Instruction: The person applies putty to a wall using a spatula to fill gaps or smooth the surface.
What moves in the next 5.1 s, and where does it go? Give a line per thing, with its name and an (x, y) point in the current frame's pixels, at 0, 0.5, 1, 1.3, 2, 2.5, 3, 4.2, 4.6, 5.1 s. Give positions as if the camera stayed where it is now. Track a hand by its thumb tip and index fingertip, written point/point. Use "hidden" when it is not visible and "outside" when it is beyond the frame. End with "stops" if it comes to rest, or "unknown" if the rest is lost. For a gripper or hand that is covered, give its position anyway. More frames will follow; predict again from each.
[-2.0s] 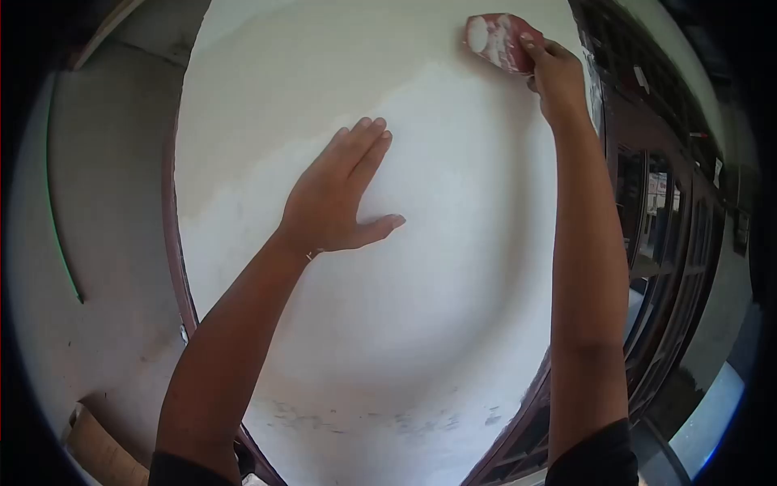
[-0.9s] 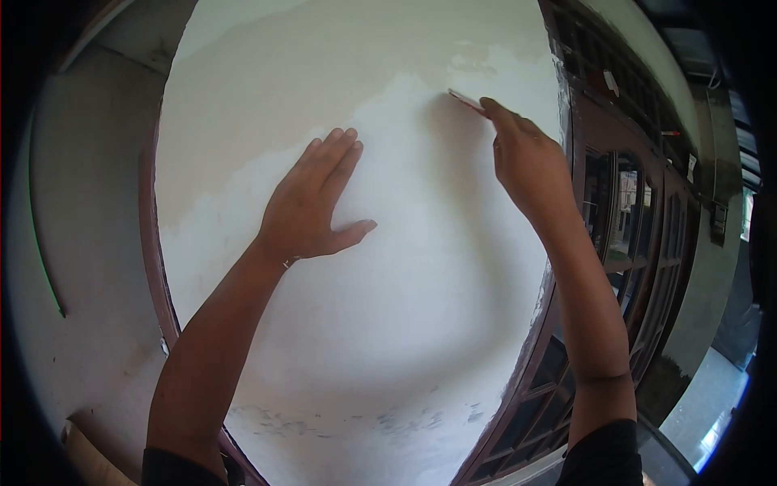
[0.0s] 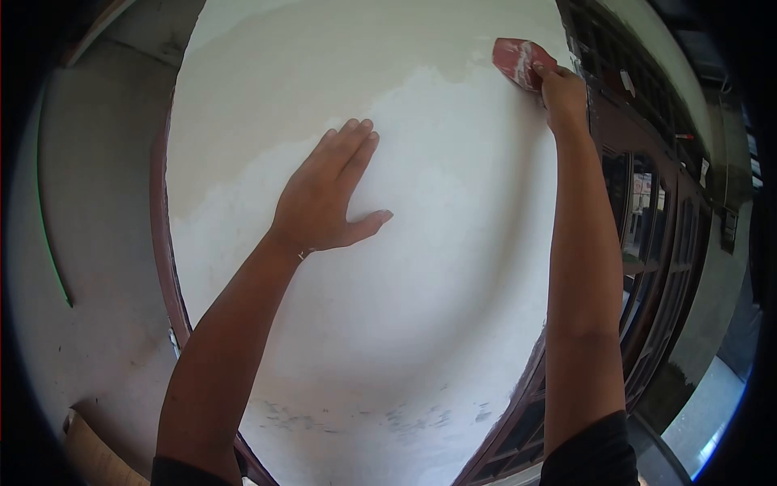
red plastic putty spatula: (522, 63) (538, 89) (390, 422) outside outside outside outside stops
left hand: (375, 208)/(372, 137) (376, 206)/(373, 134) (308, 462)/(256, 403) outside outside outside outside stops
right hand: (528, 64)/(532, 69) (541, 91)/(542, 96) (399, 437)/(396, 424) outside outside outside outside stops

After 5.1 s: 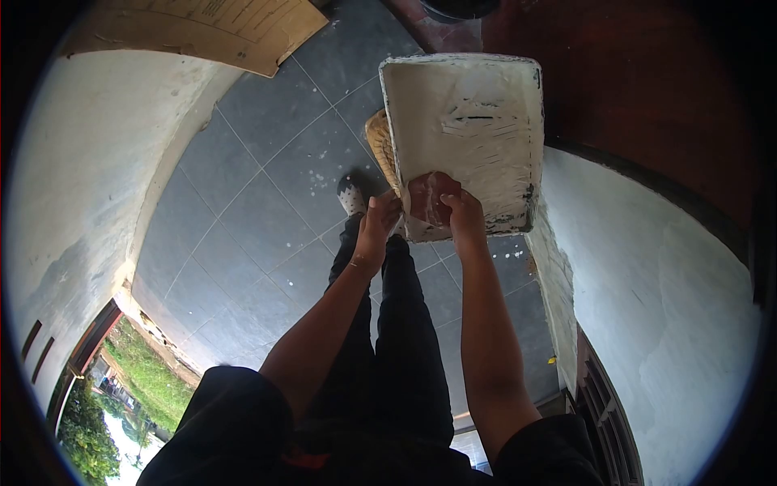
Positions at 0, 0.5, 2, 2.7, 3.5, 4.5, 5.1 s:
red plastic putty spatula: (432, 198) (444, 203) (448, 196) (451, 208) (450, 227) hidden hidden
left hand: (368, 195)/(394, 192) (367, 195)/(394, 192) (365, 193)/(393, 193) (352, 208)/(379, 204) (316, 232)/(348, 221) unknown
right hand: (443, 196)/(439, 190) (462, 207)/(451, 197) (468, 196)/(461, 183) (488, 198)/(463, 189) (493, 225)/(468, 207) unknown

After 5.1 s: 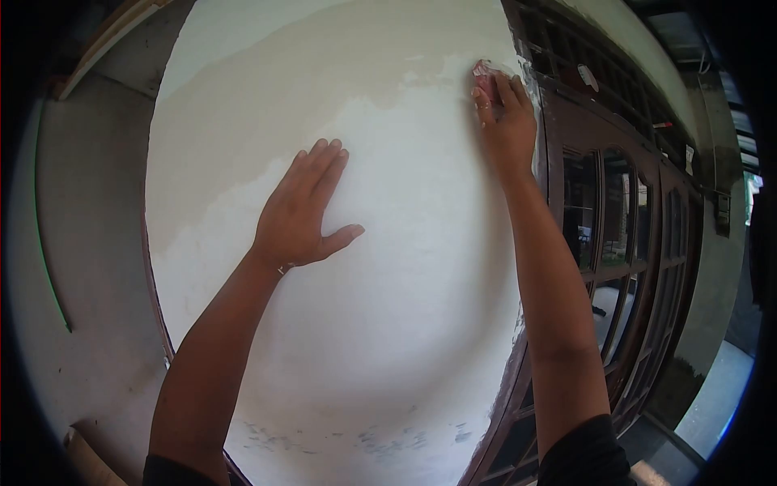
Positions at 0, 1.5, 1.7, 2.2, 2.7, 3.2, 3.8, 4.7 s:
red plastic putty spatula: (488, 84) (500, 66) (490, 79) (490, 72) (498, 66) (502, 61) (489, 85) (491, 101)
right hand: (477, 92)/(499, 74) (492, 75)/(507, 61) (486, 90)/(501, 74) (489, 82)/(502, 67) (494, 76)/(506, 61) (500, 67)/(510, 56) (488, 100)/(500, 79) (487, 116)/(499, 96)

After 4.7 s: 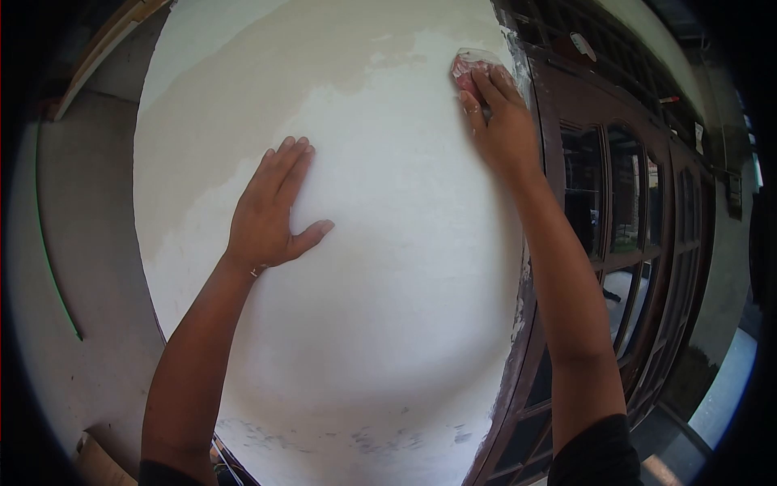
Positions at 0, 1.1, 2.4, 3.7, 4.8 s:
red plastic putty spatula: (471, 74) (467, 67) (507, 42) (528, 69) (529, 67)
right hand: (467, 91)/(479, 68) (462, 85)/(482, 63) (522, 37)/(518, 48) (539, 64)/(539, 74) (541, 63)/(540, 72)

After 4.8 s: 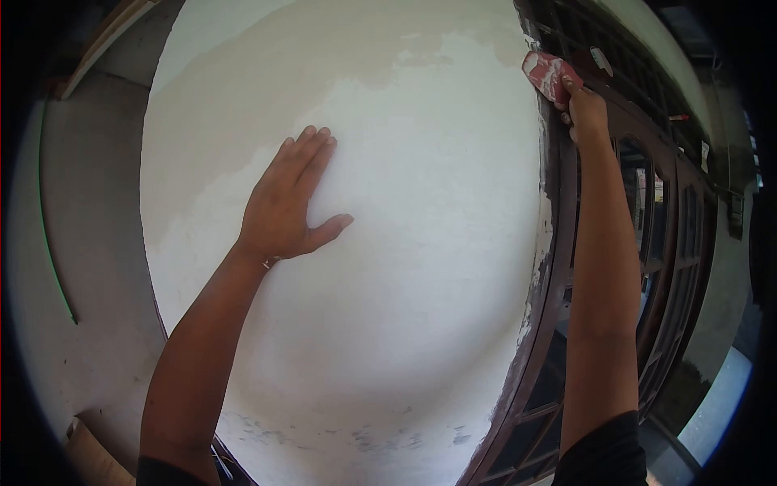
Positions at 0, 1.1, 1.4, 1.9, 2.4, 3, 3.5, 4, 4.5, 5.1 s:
red plastic putty spatula: (550, 78) (510, 134) (401, 365) outside outside outside stops
left hand: (339, 211)/(332, 140) (335, 208)/(326, 139) (320, 336)/(270, 272) outside unknown
right hand: (562, 75)/(560, 83) (526, 173)/(521, 152) (428, 362)/(419, 350) outside/(298, 482) outside outside outside outside outside outside

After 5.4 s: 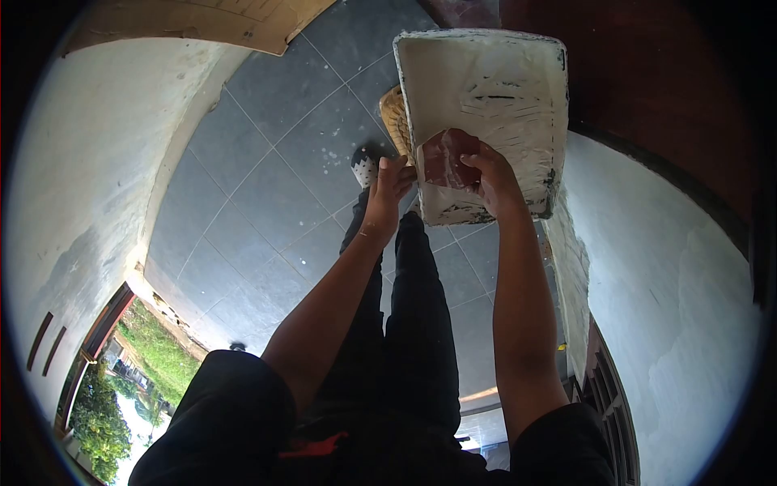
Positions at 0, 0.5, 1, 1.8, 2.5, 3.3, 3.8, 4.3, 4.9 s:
red plastic putty spatula: (448, 159) (524, 215) (668, 428) hidden hidden hidden hidden hidden hidden
left hand: (381, 157)/(406, 159) (347, 207)/(374, 195) (514, 377)/(544, 270) unknown
right hand: (464, 158)/(459, 148) (562, 215)/(538, 185) (686, 431)/(698, 403) unknown

